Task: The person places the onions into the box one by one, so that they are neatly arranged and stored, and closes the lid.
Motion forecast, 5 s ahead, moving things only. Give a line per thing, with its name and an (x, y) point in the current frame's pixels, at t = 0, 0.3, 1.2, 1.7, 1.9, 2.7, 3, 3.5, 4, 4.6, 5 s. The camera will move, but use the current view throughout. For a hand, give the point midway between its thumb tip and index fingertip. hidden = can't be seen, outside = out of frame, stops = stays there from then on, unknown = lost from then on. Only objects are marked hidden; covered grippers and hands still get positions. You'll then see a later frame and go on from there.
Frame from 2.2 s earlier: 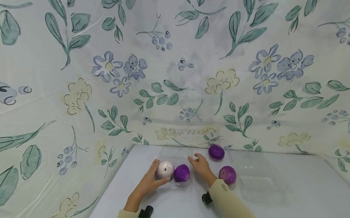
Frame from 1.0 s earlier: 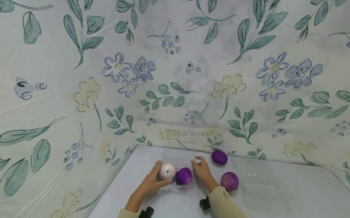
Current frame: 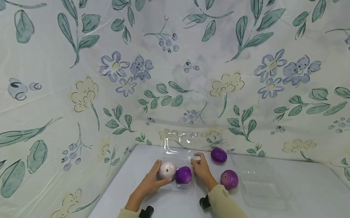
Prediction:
right hand: (184, 156) (184, 156) (183, 158) (184, 155) (184, 157) (185, 161) (186, 161) (187, 162) (186, 162) (185, 163) (187, 169)

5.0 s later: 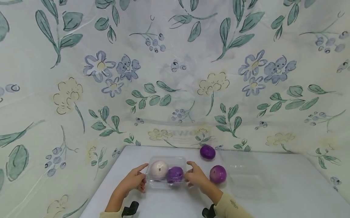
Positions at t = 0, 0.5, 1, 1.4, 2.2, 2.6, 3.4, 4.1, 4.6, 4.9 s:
left hand: (139, 169) (140, 170) (140, 167) (140, 167) (140, 165) (139, 164) (141, 158) (138, 158) (139, 156) (139, 154)
right hand: (177, 168) (177, 170) (177, 167) (176, 166) (176, 165) (177, 165) (195, 161) (232, 160) (247, 163) (249, 164)

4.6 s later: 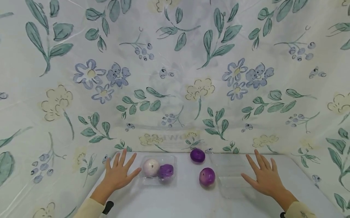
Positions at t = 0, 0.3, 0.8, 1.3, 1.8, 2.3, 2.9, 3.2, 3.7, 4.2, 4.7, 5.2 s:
left hand: (130, 161) (129, 159) (136, 157) (154, 156) (176, 159) unknown
right hand: (234, 163) (236, 164) (235, 167) (232, 170) (234, 172) (235, 177) stops

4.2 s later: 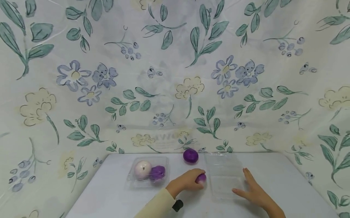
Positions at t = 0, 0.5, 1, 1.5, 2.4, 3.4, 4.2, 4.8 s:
light purple and white onion: (200, 179) (200, 178) (201, 172) (209, 167) (223, 172) (228, 175) (232, 176) (237, 179)
left hand: (195, 178) (196, 178) (196, 170) (206, 166) (219, 171) (224, 175) (229, 176) (230, 178)

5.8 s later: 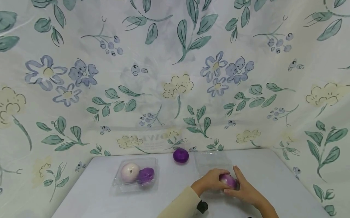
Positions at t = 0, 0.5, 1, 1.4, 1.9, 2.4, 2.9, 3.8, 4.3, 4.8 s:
left hand: (220, 180) (220, 179) (221, 178) (221, 176) (220, 170) (213, 154) (199, 142) (183, 142) (182, 144) (179, 145)

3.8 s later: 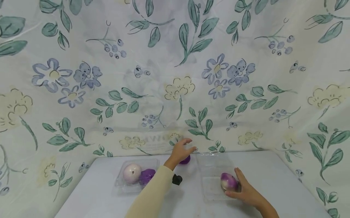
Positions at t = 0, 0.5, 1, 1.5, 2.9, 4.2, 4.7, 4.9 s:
dark purple onion: (183, 158) (183, 158) (183, 158) (184, 157) (187, 162) (188, 167) stops
left hand: (185, 144) (183, 145) (181, 146) (182, 150) (182, 157) (185, 162) stops

